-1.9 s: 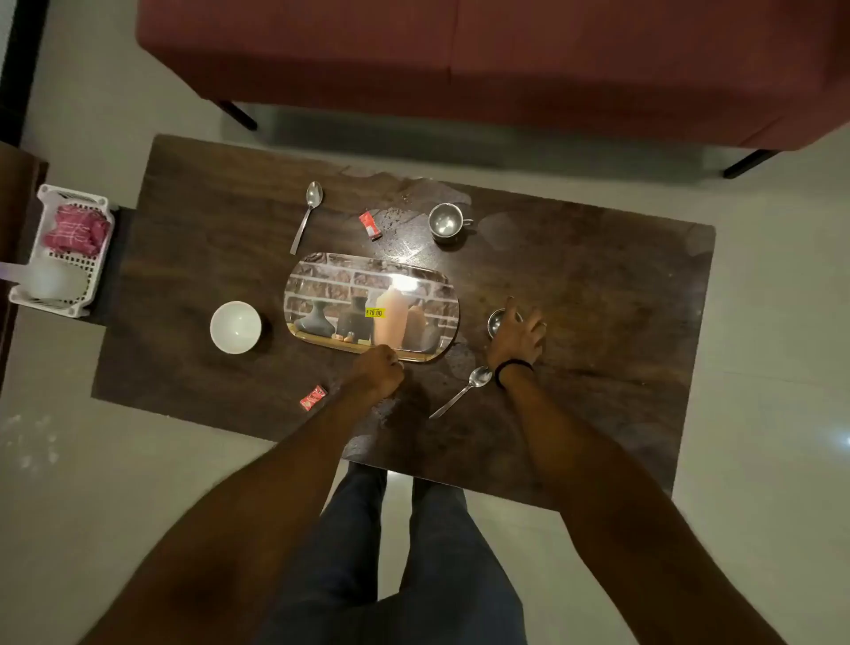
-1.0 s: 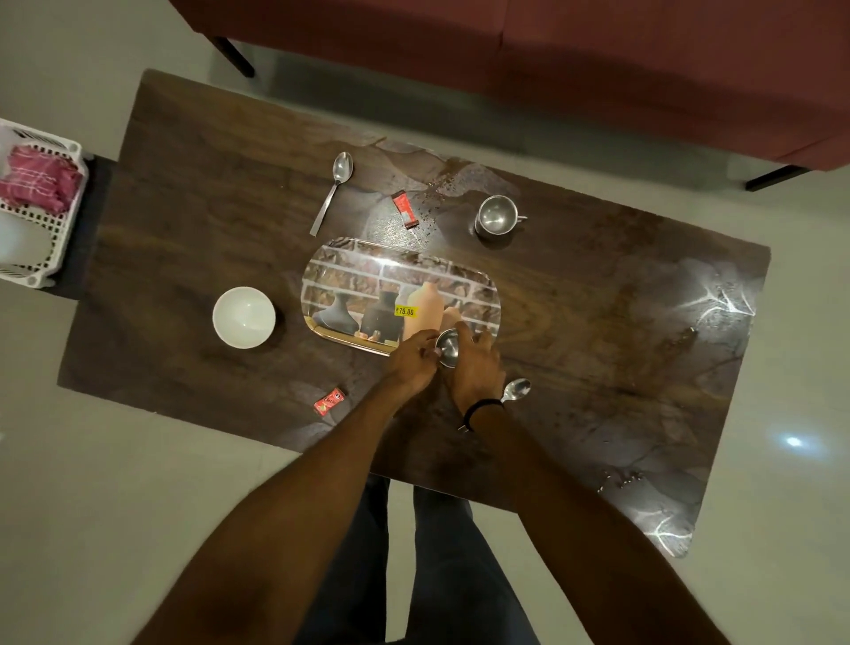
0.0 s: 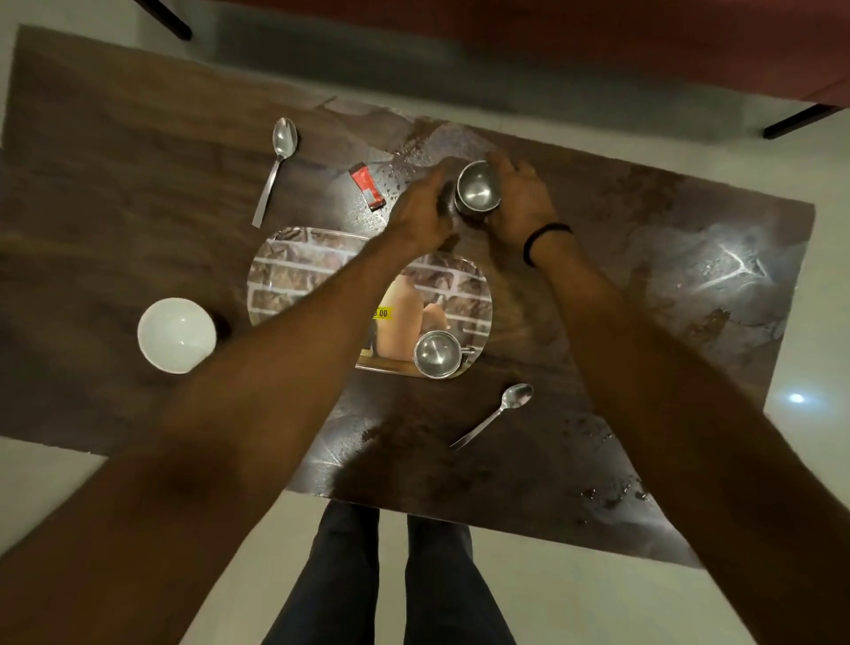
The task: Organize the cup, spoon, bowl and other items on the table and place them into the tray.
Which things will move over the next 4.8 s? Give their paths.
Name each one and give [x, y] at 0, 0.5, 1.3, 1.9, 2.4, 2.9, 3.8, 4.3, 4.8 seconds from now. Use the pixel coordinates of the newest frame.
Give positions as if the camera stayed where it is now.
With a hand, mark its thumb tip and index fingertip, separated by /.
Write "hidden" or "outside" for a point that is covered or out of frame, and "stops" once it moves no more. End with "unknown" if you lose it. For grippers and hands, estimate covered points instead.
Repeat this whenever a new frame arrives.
small steel cup: [478, 188] [451, 247] [445, 291] stops
steel spoon: [495, 414] [495, 414] [495, 414] [489, 423] [426, 389] [385, 305] [394, 305] stops
steel spoon: [275, 169] [275, 169] [275, 169] [275, 169] [275, 169] [275, 169] [275, 169] [269, 172] [276, 198]
left hand: [445, 219]/[453, 166] [414, 271]/[430, 224] [393, 313]/[397, 269] [463, 452]/[443, 427] [415, 432]/[407, 420] [385, 343]/[384, 346] [280, 265]/[281, 264] [257, 203]/[253, 210] [271, 237]/[276, 248]
right hand: [477, 216]/[492, 157] [464, 264]/[463, 218] [484, 310]/[478, 264] [526, 396]/[518, 391] [459, 338]/[450, 340] [397, 242]/[396, 234] [369, 201]/[381, 198] [318, 146]/[330, 146] [287, 145]/[292, 151]

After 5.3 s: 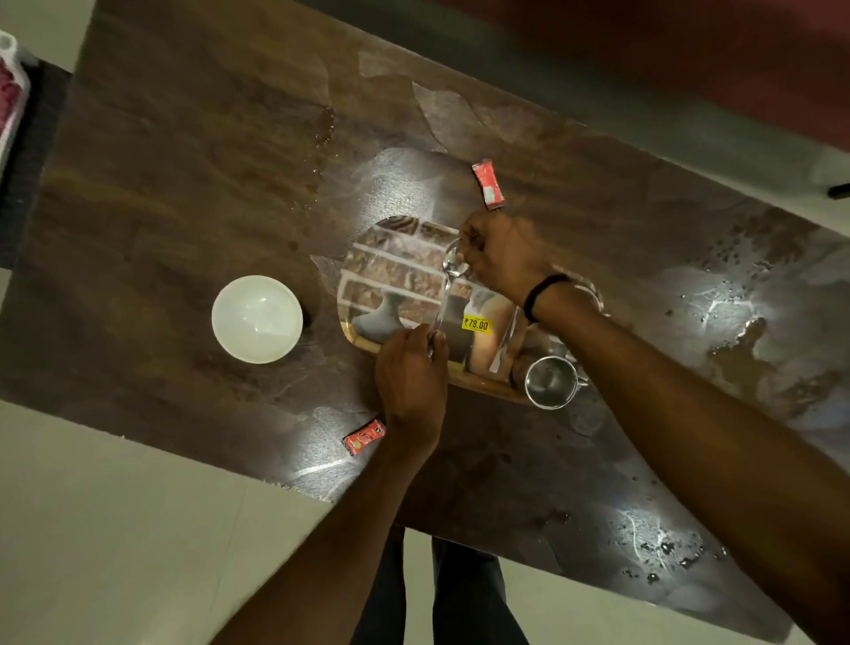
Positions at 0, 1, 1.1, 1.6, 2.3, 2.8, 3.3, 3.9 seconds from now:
steel spoon: [506, 332] [516, 315] stops
red candy packet: [489, 185] [489, 185] [489, 185] [489, 185] [497, 209] [474, 294] [485, 299] [485, 299]
left hand: [436, 335]/[432, 338] [498, 362]/[483, 365] [505, 360]/[489, 364] [497, 369]/[484, 374] [433, 267]/[434, 265] [445, 285]/[450, 275] [379, 319]/[380, 305] [316, 362]/[320, 364]
right hand: [474, 247]/[465, 245] [540, 261]/[536, 262] [537, 257]/[535, 258] [532, 258]/[539, 259] [494, 211]/[513, 225] [506, 318]/[502, 316] [481, 337]/[475, 331] [377, 464]/[369, 439]

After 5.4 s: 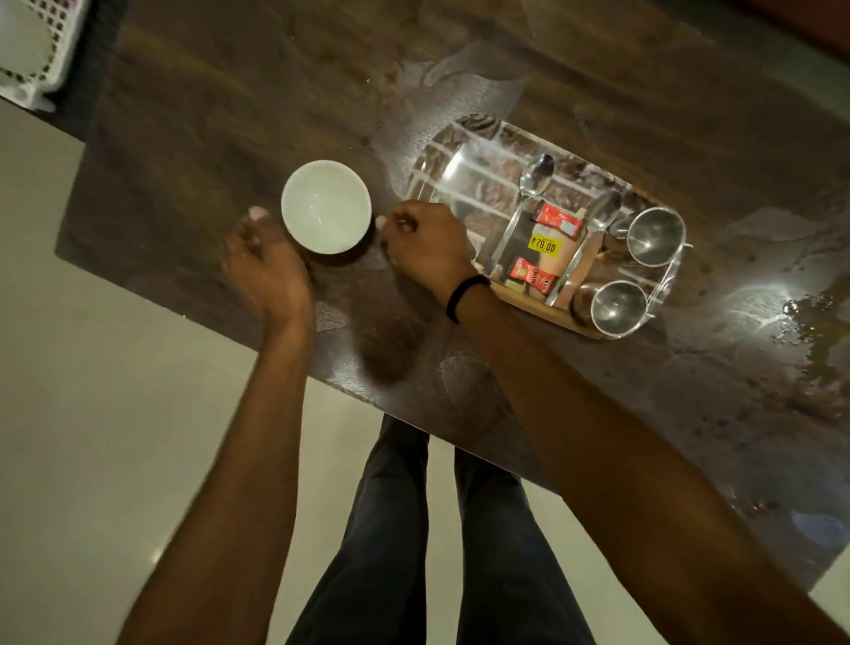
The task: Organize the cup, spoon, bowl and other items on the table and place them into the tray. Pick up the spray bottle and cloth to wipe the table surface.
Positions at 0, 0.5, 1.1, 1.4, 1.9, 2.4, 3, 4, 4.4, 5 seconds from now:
patterned oval tray: [545, 226] [545, 226] [545, 226] [536, 228] [525, 230] [577, 304] [729, 435] [752, 438] stops
white bowl: [325, 206] [380, 194] [468, 195] [465, 196] [465, 196] [465, 196] [465, 196] [465, 196] [465, 196] hidden
left hand: [253, 208]/[262, 222] [288, 165]/[348, 185] [398, 139]/[435, 180] [411, 118]/[425, 157] [445, 103]/[467, 166] [547, 184]/[549, 237] [775, 369]/[729, 386] [745, 411]/[726, 422] [699, 437]/[682, 453] outside
right hand: [383, 217]/[382, 233] [420, 205]/[416, 188] [501, 222]/[505, 204] [715, 244]/[719, 232] [660, 280]/[658, 290] [714, 383]/[705, 381] outside outside outside [292, 387]/[276, 382]

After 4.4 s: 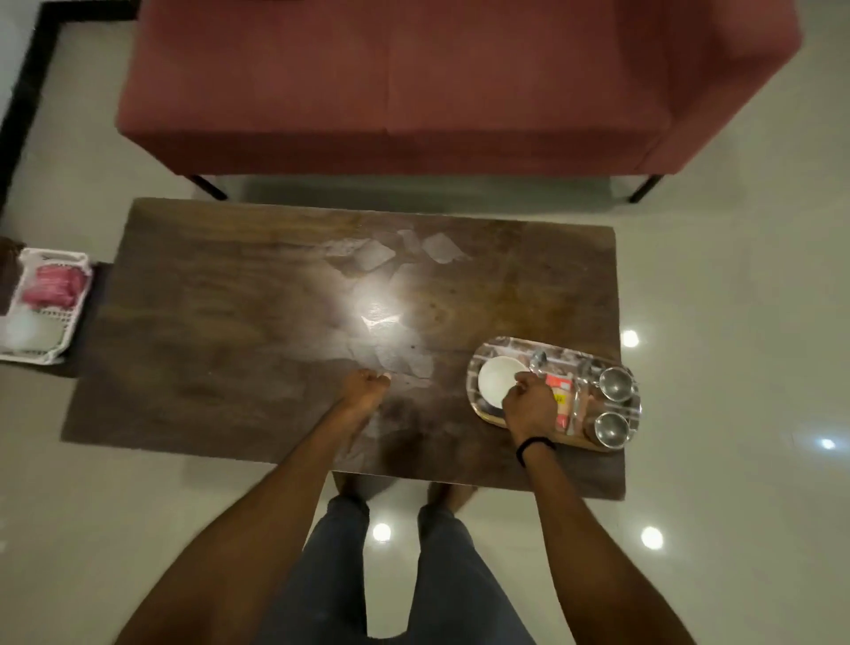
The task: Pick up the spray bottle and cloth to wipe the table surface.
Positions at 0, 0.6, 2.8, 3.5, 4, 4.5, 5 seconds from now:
spray bottle with blue trigger: [25, 331] [25, 331] [30, 340] [83, 366] [77, 347] [87, 350] [84, 359]
red checkered cloth: [56, 286] [56, 286] [115, 311] [167, 295] [191, 283] [190, 213] [179, 228]
left hand: [388, 378]/[384, 389] [8, 415]/[24, 433] outside [61, 312]/[57, 318] [59, 294]/[47, 294] [64, 295]/[71, 295] [63, 300]/[66, 302]
right hand: [517, 392]/[514, 381] [155, 404]/[152, 408] [105, 313]/[117, 304] [140, 308]/[155, 286] [173, 288]/[186, 267] [171, 214]/[187, 200] [158, 227]/[176, 215]

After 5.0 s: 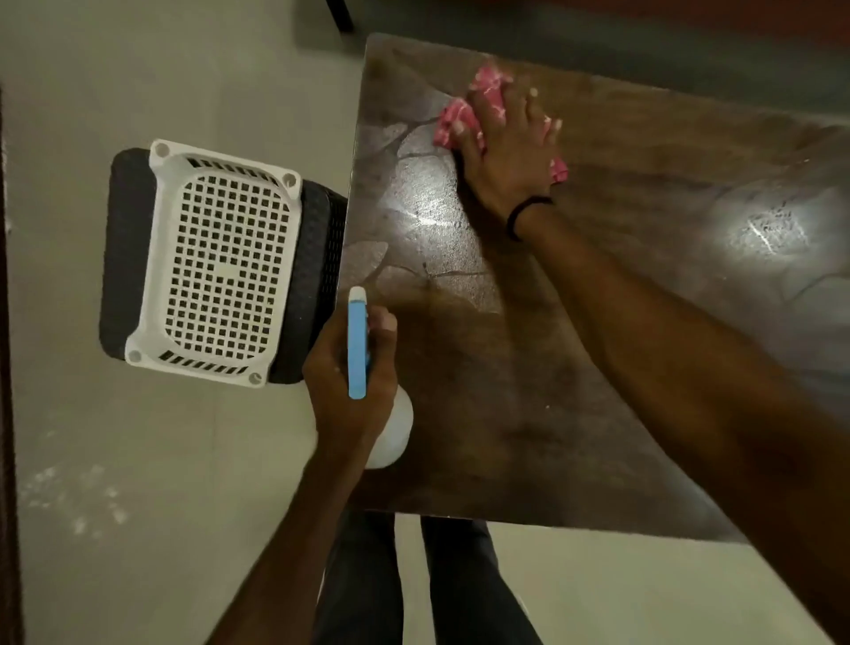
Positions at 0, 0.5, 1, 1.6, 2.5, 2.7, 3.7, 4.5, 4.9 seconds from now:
spray bottle with blue trigger: [372, 399] [335, 440] [314, 444] [297, 382] [301, 401] [281, 424] [263, 532] [208, 619] [252, 616]
red checkered cloth: [495, 126] [460, 192] [434, 179] [377, 116] [380, 130] [382, 260] [377, 319] [360, 484] [384, 492]
left hand: [388, 318]/[377, 315] [345, 355]/[335, 356] [322, 361]/[320, 364] [311, 303]/[309, 312] [317, 324]/[311, 323] [296, 346]/[281, 335] [241, 445]/[232, 437] [168, 540]/[171, 529] [236, 529]/[231, 530]
right hand: [464, 124]/[479, 92] [431, 191]/[449, 159] [401, 175]/[426, 141] [341, 126]/[355, 86] [344, 133]/[364, 96] [360, 287]/[352, 244] [352, 342]/[350, 294] [356, 507]/[326, 477] [379, 516]/[352, 485]

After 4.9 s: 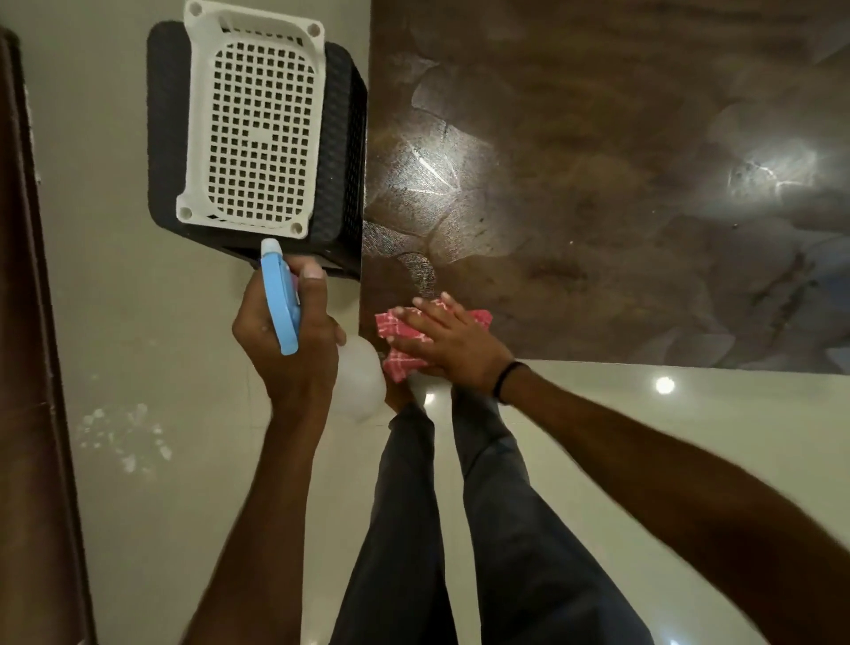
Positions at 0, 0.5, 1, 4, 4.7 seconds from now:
spray bottle with blue trigger: [327, 348] [385, 337] [448, 318] hidden [568, 227]
red checkered cloth: [422, 336] [485, 316] [513, 297] hidden [633, 248]
left hand: [308, 261]/[302, 272] [393, 253]/[396, 254] [461, 244]/[465, 247] unknown
right hand: [420, 362]/[392, 327] [470, 339]/[460, 298] [492, 313]/[495, 270] unknown

